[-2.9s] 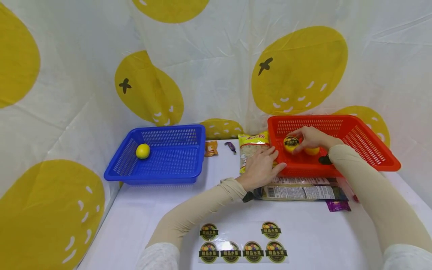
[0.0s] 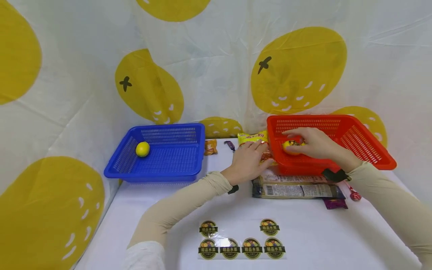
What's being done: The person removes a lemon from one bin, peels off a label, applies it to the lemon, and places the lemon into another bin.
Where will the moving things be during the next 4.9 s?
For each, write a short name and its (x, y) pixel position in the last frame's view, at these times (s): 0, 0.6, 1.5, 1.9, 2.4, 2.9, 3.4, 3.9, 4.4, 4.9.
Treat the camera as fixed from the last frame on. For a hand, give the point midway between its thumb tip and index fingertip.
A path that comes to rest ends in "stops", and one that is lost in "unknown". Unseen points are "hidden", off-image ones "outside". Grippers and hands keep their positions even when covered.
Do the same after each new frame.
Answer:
yellow lemon: (142, 149) (142, 149) (141, 148) (141, 148) (141, 147) (143, 147) (144, 148) (146, 148) (151, 149) (157, 148)
left hand: (274, 153) (225, 145) (161, 140) (153, 143) (148, 144) (149, 146) (150, 146) (153, 147) (158, 148) (163, 149)
right hand: (289, 143) (247, 152) (202, 159) stops

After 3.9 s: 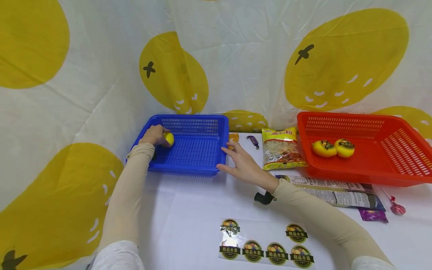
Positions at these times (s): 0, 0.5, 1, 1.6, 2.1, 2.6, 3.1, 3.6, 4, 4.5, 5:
yellow lemon: (167, 140) (173, 141) (179, 140) (194, 139) (220, 152) (251, 170) (260, 186) stops
left hand: (173, 138) (179, 140) (185, 141) (200, 139) (226, 152) (255, 171) (265, 186) (262, 189) (263, 187) (260, 183) (259, 185)
right hand: (224, 157) (224, 157) (224, 157) (227, 158) (244, 166) (267, 167) (270, 173) (268, 180) (266, 183) stops

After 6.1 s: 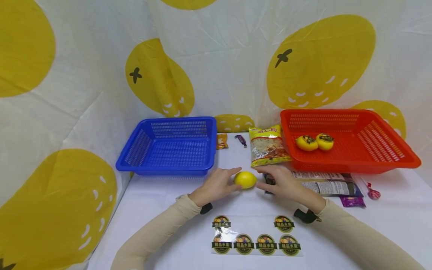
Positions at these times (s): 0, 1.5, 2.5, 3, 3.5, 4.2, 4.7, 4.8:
round black and gold sticker: (221, 224) (221, 224) (223, 225) (224, 227) (224, 223) (226, 218) (229, 217) (229, 216)
left hand: (246, 179) (225, 222) (224, 223) (223, 227) (222, 224) (224, 218) (228, 218) (228, 217)
right hand: (260, 179) (234, 223) (237, 225) (237, 225) (237, 225) (245, 205) (249, 159) (248, 158)

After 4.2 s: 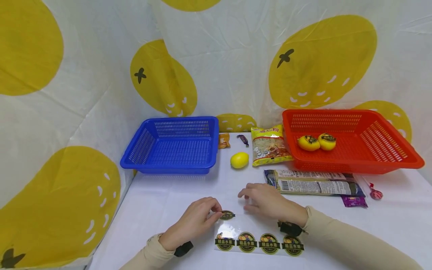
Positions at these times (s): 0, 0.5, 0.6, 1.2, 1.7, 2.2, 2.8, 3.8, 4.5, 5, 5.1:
round black and gold sticker: (227, 215) (230, 215) (230, 214) (230, 212) (231, 210) (233, 202) (236, 176) (238, 164) stops
left hand: (225, 216) (229, 215) (229, 215) (229, 212) (231, 211) (233, 203) (236, 176) (238, 163) (239, 163) (242, 165) (242, 165)
right hand: (246, 203) (251, 158) (249, 157) (248, 161) (244, 160) (241, 162) (241, 167) stops

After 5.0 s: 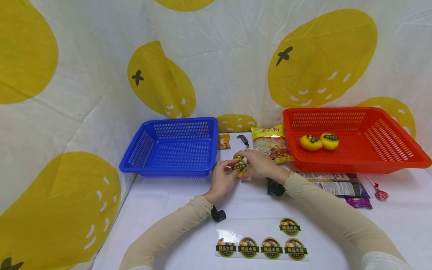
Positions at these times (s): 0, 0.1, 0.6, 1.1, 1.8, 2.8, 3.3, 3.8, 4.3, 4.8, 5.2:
yellow lemon: (240, 167) (239, 167) (239, 168) (241, 167) (242, 168) (241, 168) (242, 168) (242, 168) (242, 167) (246, 167) (257, 168)
round black and gold sticker: (240, 166) (239, 166) (239, 165) (241, 164) (242, 165) (243, 166) (243, 166) (243, 166) (241, 165) (246, 165) (257, 168)
right hand: (241, 169) (241, 169) (246, 165) (249, 165) (250, 167) (246, 167) (246, 167) (245, 167) (242, 169) (248, 168) (258, 170)

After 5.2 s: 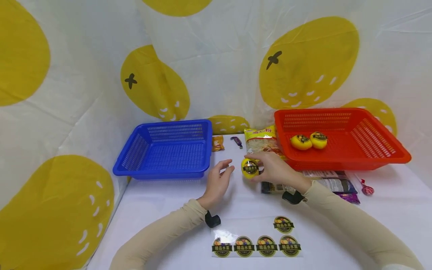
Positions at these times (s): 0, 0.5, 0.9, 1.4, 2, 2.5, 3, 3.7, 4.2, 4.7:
yellow lemon: (250, 168) (288, 169) (324, 163) (342, 141) (339, 127) (340, 127) (336, 136) (337, 141) (337, 140) (348, 143)
round black and gold sticker: (251, 167) (290, 169) (326, 161) (346, 138) (341, 125) (341, 125) (337, 133) (337, 138) (339, 136) hidden
left hand: (238, 163) (259, 161) (279, 156) (292, 151) stops
right hand: (252, 169) (291, 171) (327, 165) (346, 142) (342, 127) (343, 127) (339, 135) (339, 141) (343, 136) (349, 126)

